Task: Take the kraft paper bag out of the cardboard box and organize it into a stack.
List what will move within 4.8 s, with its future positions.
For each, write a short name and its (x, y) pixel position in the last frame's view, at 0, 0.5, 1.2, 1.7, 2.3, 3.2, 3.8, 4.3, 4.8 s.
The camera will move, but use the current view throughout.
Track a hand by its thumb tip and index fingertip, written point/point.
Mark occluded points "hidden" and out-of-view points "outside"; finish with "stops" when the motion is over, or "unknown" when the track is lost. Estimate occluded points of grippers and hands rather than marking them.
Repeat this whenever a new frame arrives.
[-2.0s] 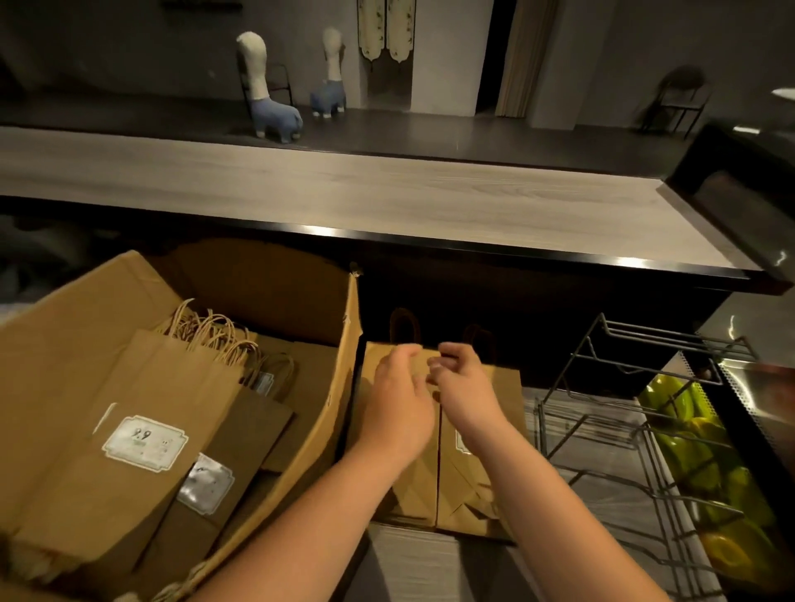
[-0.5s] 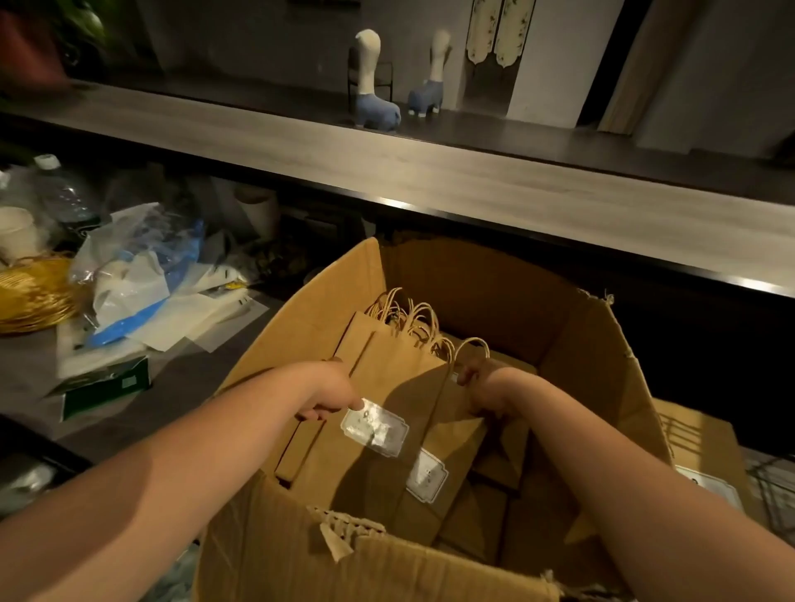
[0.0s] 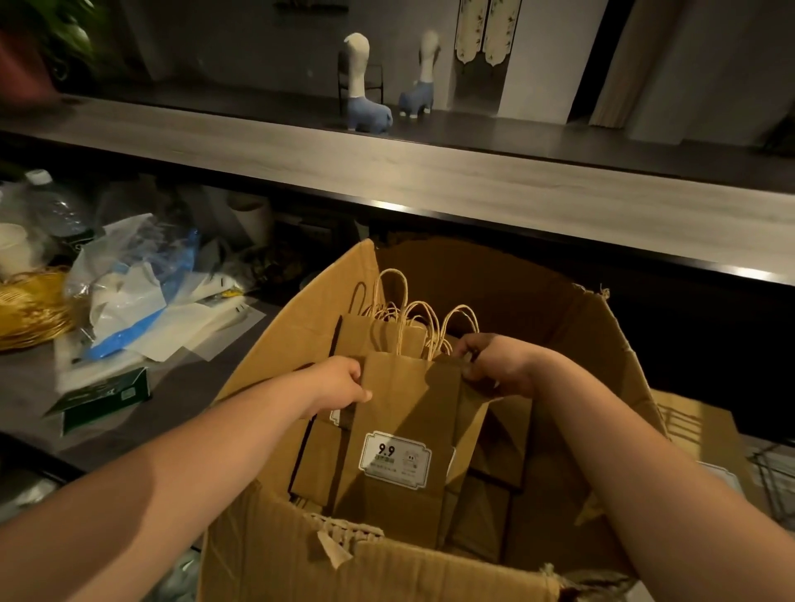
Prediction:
bunch of narrow kraft paper bags: (397, 447) (388, 439) (399, 360) (420, 344) (366, 273) (369, 276) (358, 268) (351, 259) (422, 328)
left hand: (373, 395)/(366, 392) (372, 376)/(366, 378) (359, 300)/(362, 289) (407, 360)/(403, 349) (349, 280)/(351, 281) (354, 282)/(353, 280) (337, 275)/(337, 276) (335, 272)/(332, 262) (378, 331)/(380, 329)
right hand: (467, 373)/(448, 365) (481, 375)/(462, 365) (446, 386)/(412, 349) (433, 356)/(419, 331) (449, 421)/(474, 383) (420, 408)/(456, 367) (414, 402)/(429, 352) (406, 404)/(393, 379) (461, 302)/(463, 280)

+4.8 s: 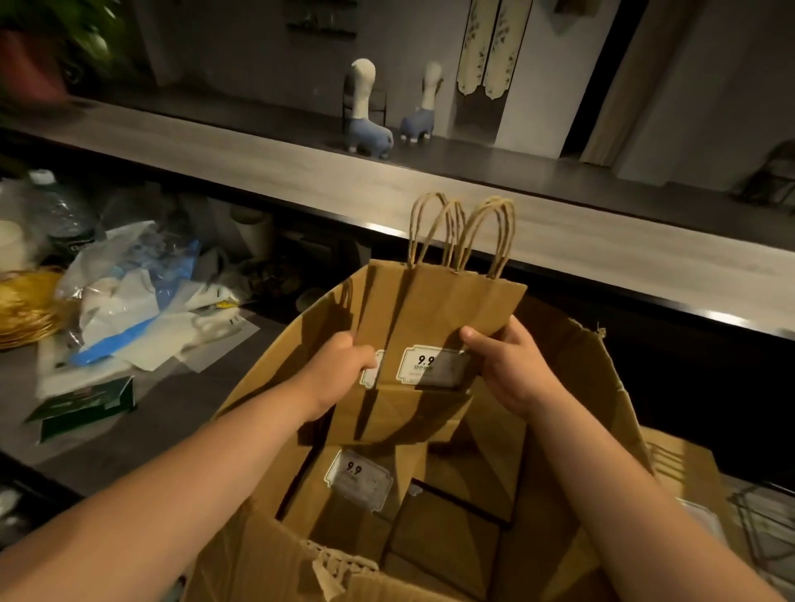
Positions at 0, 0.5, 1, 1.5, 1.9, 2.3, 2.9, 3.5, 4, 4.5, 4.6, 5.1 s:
bunch of narrow kraft paper bags: (420, 354) (453, 340) (451, 354) (564, 345) outside outside (730, 524) (707, 526) (696, 523) (698, 514) stops
left hand: (377, 354)/(380, 353) (426, 352)/(403, 363) (419, 372)/(415, 370) (528, 327)/(533, 313) (748, 441)/(729, 416) (790, 595)/(683, 475) (695, 516)/(641, 479) (664, 499)/(640, 467) (610, 492)/(559, 444) (667, 486)/(631, 436) (709, 453)/(685, 412) (560, 340)/(564, 330)
right hand: (460, 331)/(463, 309) (466, 338)/(468, 312) (463, 363)/(460, 341) (580, 305)/(579, 300) outside outside (739, 508)/(769, 506) (716, 510)/(744, 495) (689, 501)/(726, 492) (695, 463)/(724, 449) (701, 431)/(712, 413) (589, 316)/(585, 312)

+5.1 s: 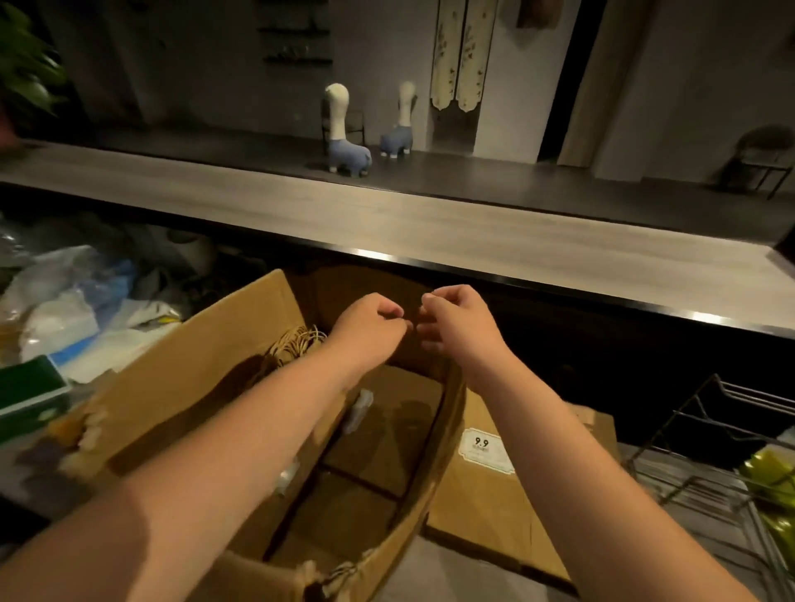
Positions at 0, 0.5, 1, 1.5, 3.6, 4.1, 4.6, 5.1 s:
second bunch of narrow kraft paper bags: (283, 478) (283, 478) (264, 460) (268, 451) (240, 316) (269, 351) (311, 339) (324, 350)
left hand: (401, 319)/(405, 311) (245, 399)/(237, 404) (262, 419)/(253, 417) (265, 404)/(259, 399) (227, 329)/(233, 325) (249, 334)/(249, 348) (305, 362)/(307, 355) (301, 371)/(293, 384)
right hand: (420, 296)/(425, 294) (323, 382)/(338, 390) (325, 416)/(326, 422) (308, 405)/(308, 401) (363, 395)/(353, 397) (350, 321)/(345, 306) (351, 316)/(345, 297) (349, 348)/(348, 330)

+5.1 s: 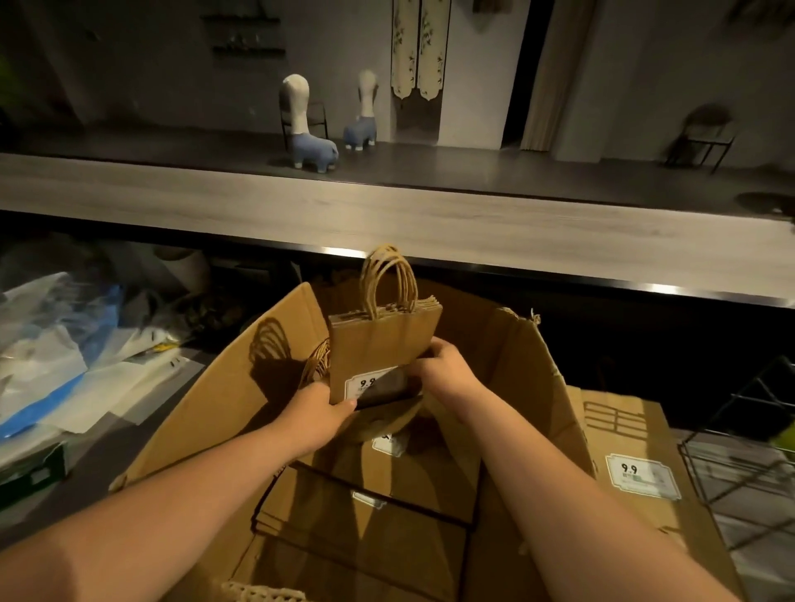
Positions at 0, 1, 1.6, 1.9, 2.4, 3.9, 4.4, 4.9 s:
second bunch of narrow kraft paper bags: (380, 370) (776, 408) (730, 554) (712, 485) (669, 481) (636, 459) stops
left hand: (352, 394)/(345, 410) (652, 383)/(660, 368) (601, 517)/(577, 498) (566, 441)/(575, 433) (545, 452)/(526, 395) (602, 441)/(575, 415) (586, 285)/(561, 271) (325, 425)/(323, 453)
right hand: (406, 365)/(400, 344) (700, 373)/(686, 351) (723, 561)/(721, 546) (709, 463)/(716, 434) (680, 477)/(708, 432) (630, 448)/(633, 418) (564, 309)/(564, 277) (352, 462)/(357, 422)

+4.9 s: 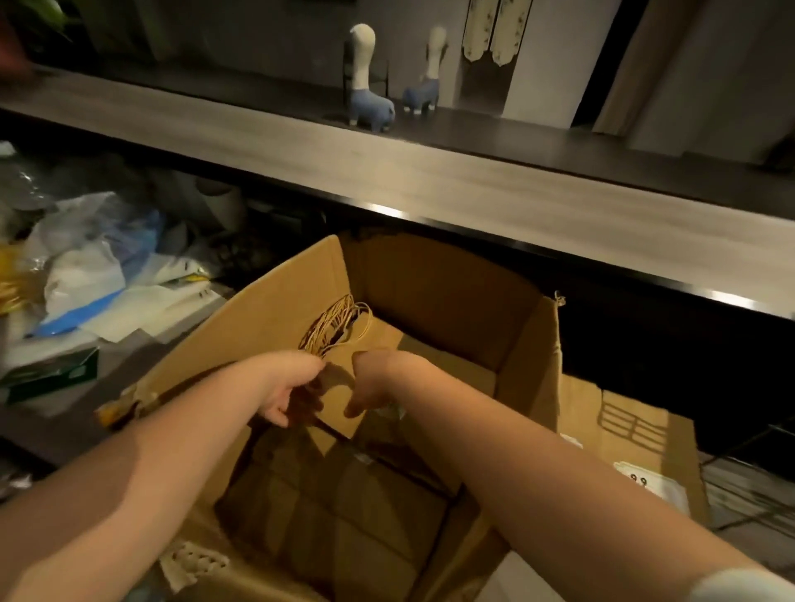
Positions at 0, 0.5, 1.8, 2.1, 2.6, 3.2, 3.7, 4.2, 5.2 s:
bunch of wide kraft paper bags: (379, 403) (379, 403) (386, 385) (386, 371) (390, 336) (395, 376) (396, 331) (374, 286) (378, 268)
left hand: (326, 375)/(320, 400) (318, 370)/(307, 362) (327, 372)/(321, 368) (331, 380)/(325, 402) (385, 356)/(354, 359) (372, 345)/(376, 327) (363, 343)/(360, 330) (332, 279)/(331, 289) (333, 260)/(336, 269)
right hand: (345, 413)/(359, 378) (366, 462)/(376, 394) (374, 434)/(379, 421) (384, 400)/(379, 384) (411, 351)/(400, 348) (424, 334)/(447, 312) (448, 314)/(441, 296) (399, 343)/(420, 326) (370, 446)/(370, 408)

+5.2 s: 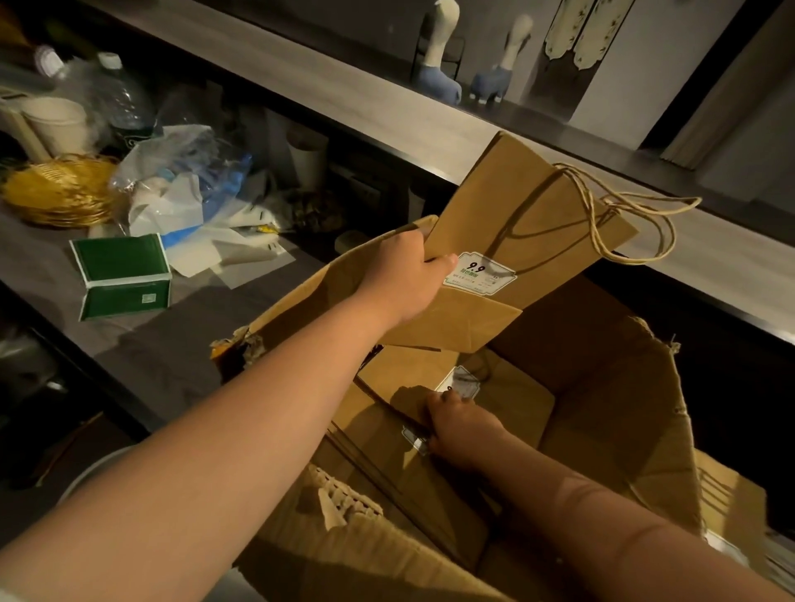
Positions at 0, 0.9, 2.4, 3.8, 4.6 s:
bunch of wide kraft paper bags: (491, 263) (461, 161) (531, 308) (494, 313) outside
left hand: (452, 246)/(449, 256) (420, 171)/(430, 172) (559, 307)/(549, 314) (456, 309)/(450, 295) outside
right hand: (428, 437)/(430, 399) (503, 347)/(485, 338) (488, 347)/(496, 290) (563, 319)/(562, 315) outside

